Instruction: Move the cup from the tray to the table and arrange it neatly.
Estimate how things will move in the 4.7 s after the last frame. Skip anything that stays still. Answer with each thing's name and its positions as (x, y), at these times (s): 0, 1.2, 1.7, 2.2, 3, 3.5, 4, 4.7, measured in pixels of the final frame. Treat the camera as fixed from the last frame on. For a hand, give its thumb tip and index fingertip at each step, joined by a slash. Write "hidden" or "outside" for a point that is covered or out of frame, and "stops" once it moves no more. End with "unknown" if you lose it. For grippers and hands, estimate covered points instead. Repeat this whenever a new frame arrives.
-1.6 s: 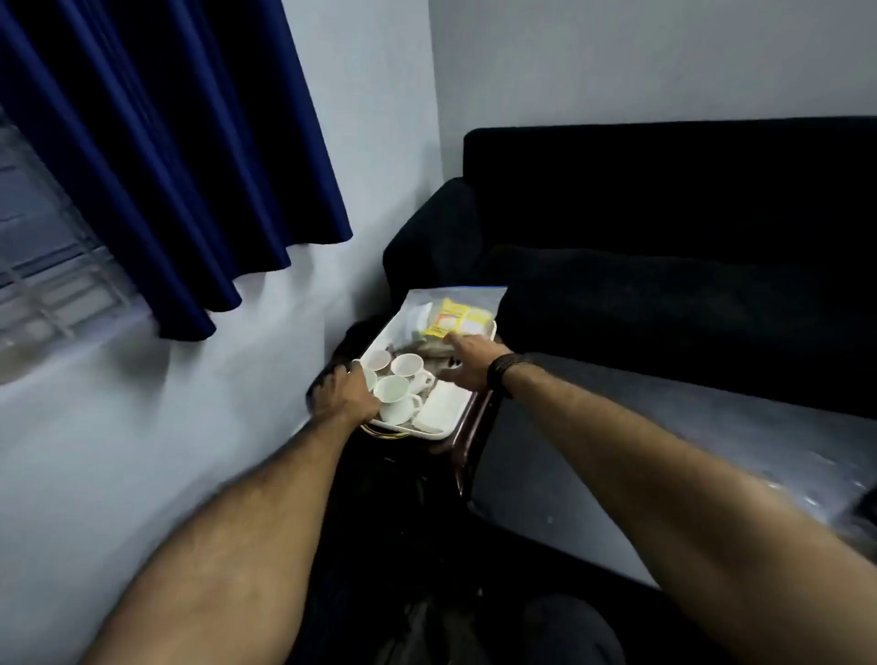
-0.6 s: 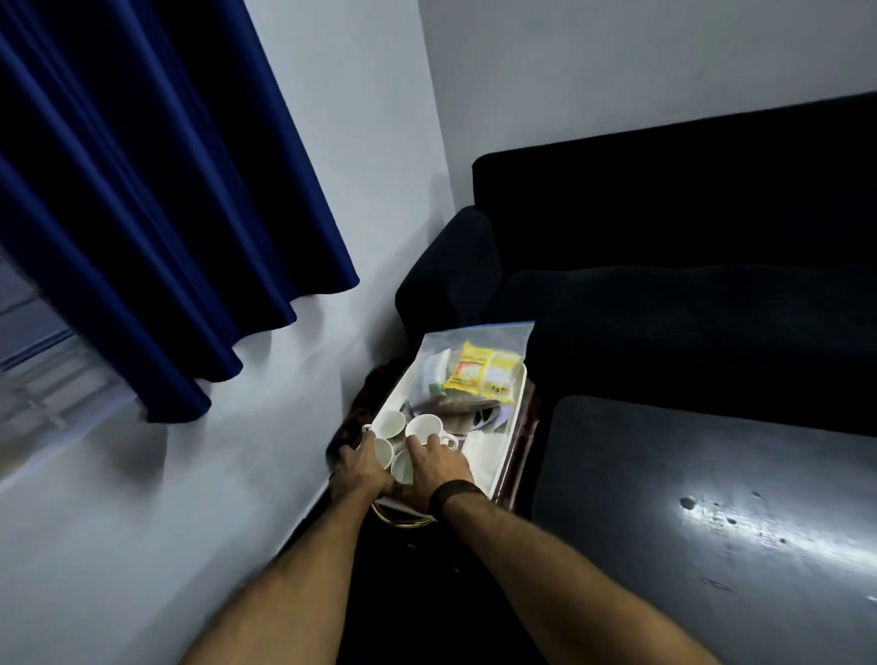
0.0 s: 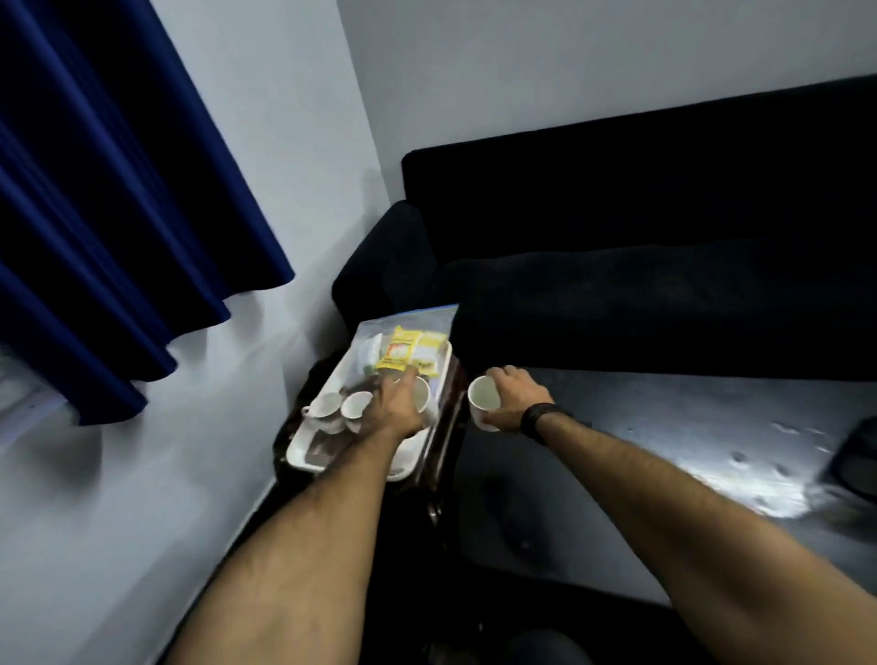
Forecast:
plain white cup: (422, 398) (600, 470) (626, 451) (627, 452) (618, 452) stops
plain white cup: (484, 402) (651, 460) (667, 452) (670, 453) (683, 455) stops
small rounded teacup: (326, 411) (326, 411) (326, 411) (326, 411) (326, 411) (330, 406) (333, 403) (514, 458)
patterned rounded teacup: (358, 410) (358, 410) (358, 410) (358, 410) (358, 410) (354, 409) (358, 399) (549, 441)
left hand: (422, 421)/(416, 376) (605, 487)/(599, 443) (620, 465)/(627, 423) (625, 471)/(623, 419) (402, 431)/(389, 391) (345, 417)/(318, 403) (341, 416)/(329, 387) (525, 469)/(516, 439)
right hand: (477, 413)/(490, 382) (646, 466)/(650, 435) (666, 458)/(667, 427) (670, 464)/(671, 424) (450, 428)/(451, 383) (342, 420)/(363, 393) (345, 409)/(372, 394) (555, 456)/(547, 422)

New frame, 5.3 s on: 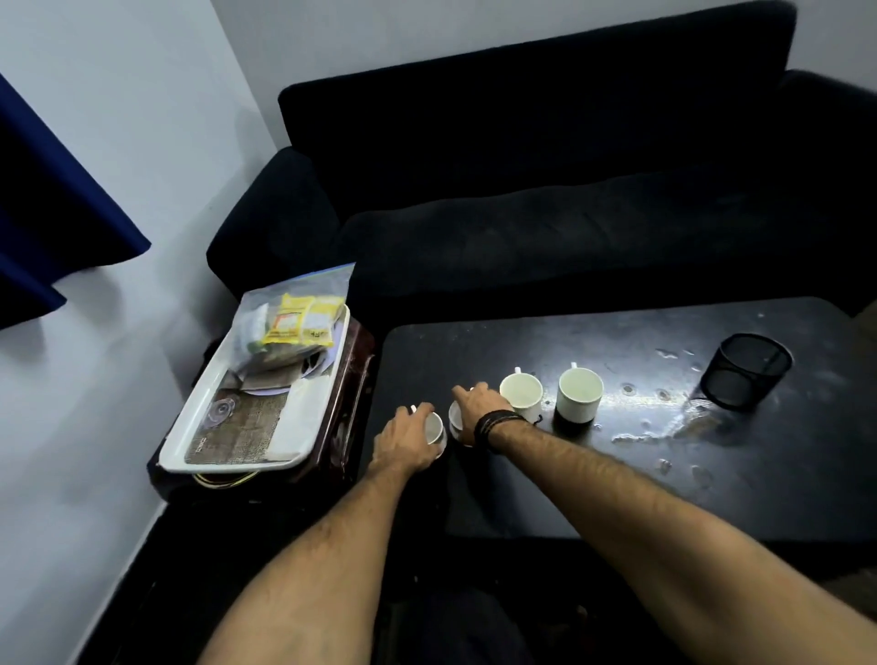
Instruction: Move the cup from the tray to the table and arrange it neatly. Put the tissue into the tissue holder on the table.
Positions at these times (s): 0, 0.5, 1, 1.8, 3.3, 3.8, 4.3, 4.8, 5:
small rounded teacup: (433, 432) (484, 327) (528, 345) (523, 349) (515, 352) stops
patterned rounded teacup: (459, 421) (533, 312) (561, 346) (556, 345) (563, 347) stops
folded white tissues: (297, 418) (297, 418) (297, 418) (297, 418) (300, 400) (377, 342) (530, 304) (758, 307) (761, 323)
left hand: (446, 444)/(431, 411) (493, 330)/(480, 309) (536, 350)/(527, 332) (540, 360)/(517, 317) (292, 412)/(290, 409) (360, 341)/(358, 342) (525, 316)/(521, 326) (676, 382)/(656, 346) (686, 389)/(665, 351)
right hand: (454, 430)/(460, 395) (527, 313)/(529, 291) (557, 345)/(556, 323) (548, 358)/(561, 309) (300, 406)/(340, 420) (390, 352)/(391, 349) (578, 321)/(577, 304) outside/(864, 285) outside/(872, 305)

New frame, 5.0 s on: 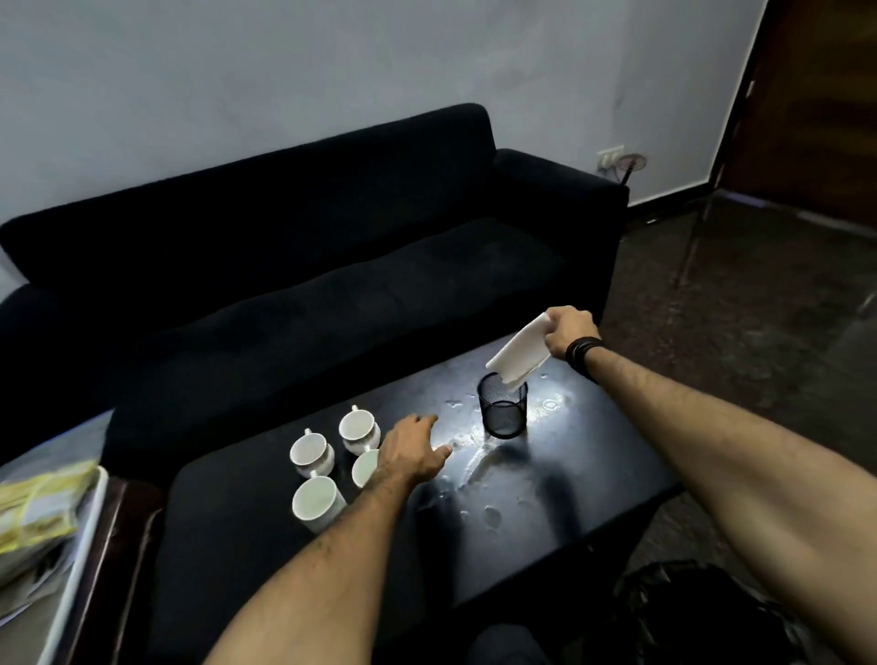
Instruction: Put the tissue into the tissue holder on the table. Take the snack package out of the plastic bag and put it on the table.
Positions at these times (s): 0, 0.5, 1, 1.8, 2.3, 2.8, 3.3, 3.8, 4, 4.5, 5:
folded white tissues: (521, 351) (502, 383) (515, 369) stops
clear zip plastic bag: (44, 496) (44, 496) (44, 496) (44, 496) (26, 509) (42, 503) (25, 512) (147, 419) (184, 470) (184, 542) (197, 555)
yellow snack packet: (41, 505) (41, 505) (41, 505) (41, 505) (34, 509) (41, 503) (26, 528) (147, 461) (183, 514) (187, 585) (200, 602)
left hand: (450, 444)/(431, 412) (449, 455)/(432, 424) (420, 445)/(398, 411) (45, 616)/(7, 583) (53, 597)/(10, 593) (61, 599)/(22, 594) (65, 595)/(26, 594) (46, 544)/(33, 555) (95, 502)/(108, 527) (116, 493)/(129, 531) (108, 542)/(140, 534)
right hand: (557, 338)/(545, 335) (518, 367)/(509, 356) (468, 375)/(467, 331) (121, 549)/(126, 492) (10, 536)/(77, 483) outside/(74, 494) outside/(27, 528) (119, 491)/(133, 461) (148, 566)/(170, 521) (167, 638)/(163, 568) (116, 529)/(125, 538)

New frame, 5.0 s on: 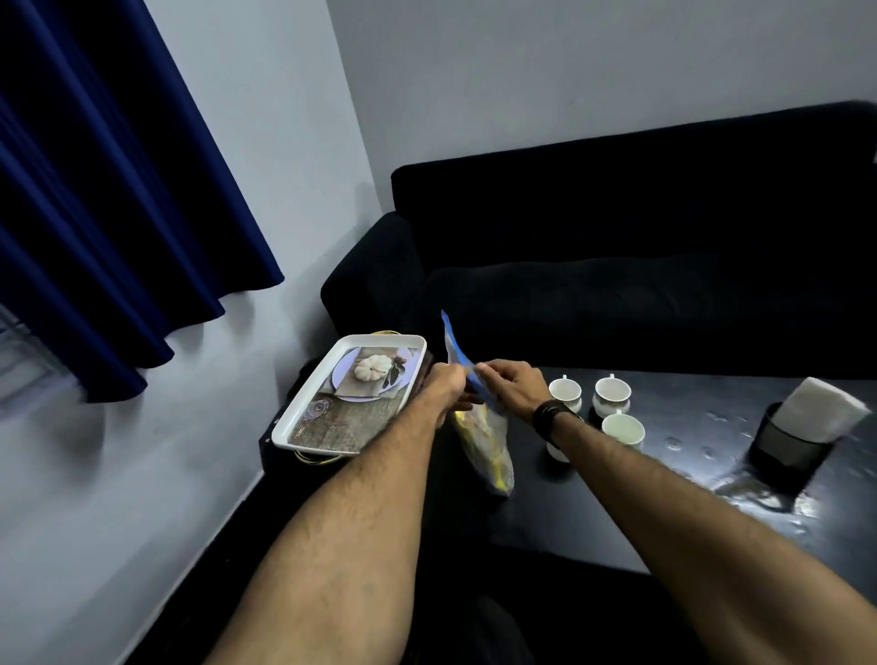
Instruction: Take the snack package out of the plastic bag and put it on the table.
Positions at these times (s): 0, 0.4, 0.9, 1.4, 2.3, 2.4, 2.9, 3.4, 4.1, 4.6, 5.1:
clear zip plastic bag: (478, 418) (485, 422) (482, 426) (481, 429) (481, 429) (479, 428) (487, 431) (491, 431) (486, 429) (488, 427) (493, 432)
yellow snack packet: (481, 446) (489, 455) (486, 459) (485, 462) (481, 462) (481, 462) (483, 466) (486, 470) stops
green and orange snack packet: hidden hidden hidden hidden hidden hidden hidden (491, 418) (484, 420) (500, 433) (507, 442)
left hand: (465, 373)/(477, 379) (477, 375)/(486, 389) (474, 401)/(480, 404) (472, 389)/(472, 412) (452, 398)/(438, 409) (452, 399)/(442, 416) (466, 418)/(454, 436) (476, 394)/(463, 400) (454, 386)/(441, 387) (423, 383)/(414, 386) (458, 379)/(448, 401)
right hand: (480, 366)/(476, 375) (481, 374)/(485, 387) (485, 396)/(484, 399) (484, 396)/(487, 400) (511, 389)/(513, 390) (503, 393)/(507, 395) (527, 394)/(525, 385) (478, 385)/(489, 384) (504, 376)/(514, 371) (543, 352)/(549, 348) (490, 406)/(492, 403)

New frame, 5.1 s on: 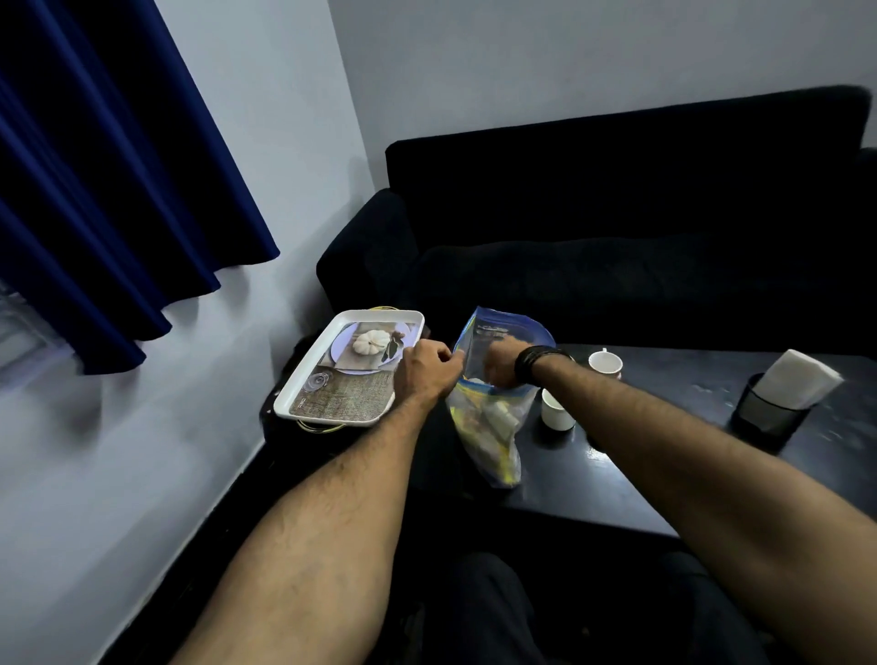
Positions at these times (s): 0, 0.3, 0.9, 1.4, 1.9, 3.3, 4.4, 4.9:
clear zip plastic bag: (493, 400) (491, 402) (506, 398) (499, 392) (493, 386) (480, 392) (473, 399) (477, 415)
yellow snack packet: (485, 439) (485, 439) (493, 433) (498, 429) (490, 351) (536, 376) (507, 364) (507, 364)
green and orange snack packet: (504, 418) (504, 418) (504, 418) (504, 418) (504, 418) (481, 380) (452, 424) (478, 406)
left hand: (461, 348)/(451, 370) (426, 376)/(432, 403) (474, 427)/(485, 424) (471, 432)/(476, 412) (486, 391)/(447, 356) (480, 361)/(485, 322) (453, 346)/(450, 384) (420, 445)/(420, 436)

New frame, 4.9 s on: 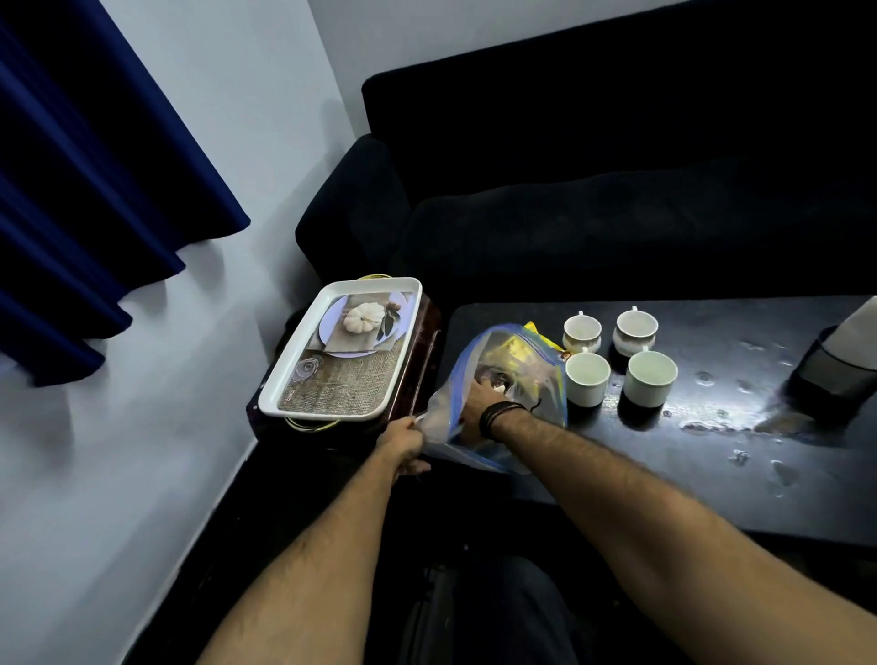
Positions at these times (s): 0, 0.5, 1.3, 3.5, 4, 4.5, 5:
clear zip plastic bag: (491, 398) (489, 366) (481, 345) (504, 417) (485, 381) (486, 359) (531, 315)
green and orange snack packet: (491, 387) (465, 374) (500, 276) (532, 432) stops
left hand: (428, 438)/(426, 425) (437, 421)/(422, 423) (448, 340)/(426, 340) (432, 425)/(428, 439) (395, 409)/(409, 406) (467, 354)/(451, 357) (549, 308)/(523, 301)
right hand: (454, 431)/(446, 391) (472, 392)/(473, 374) (506, 307)/(501, 286) unknown

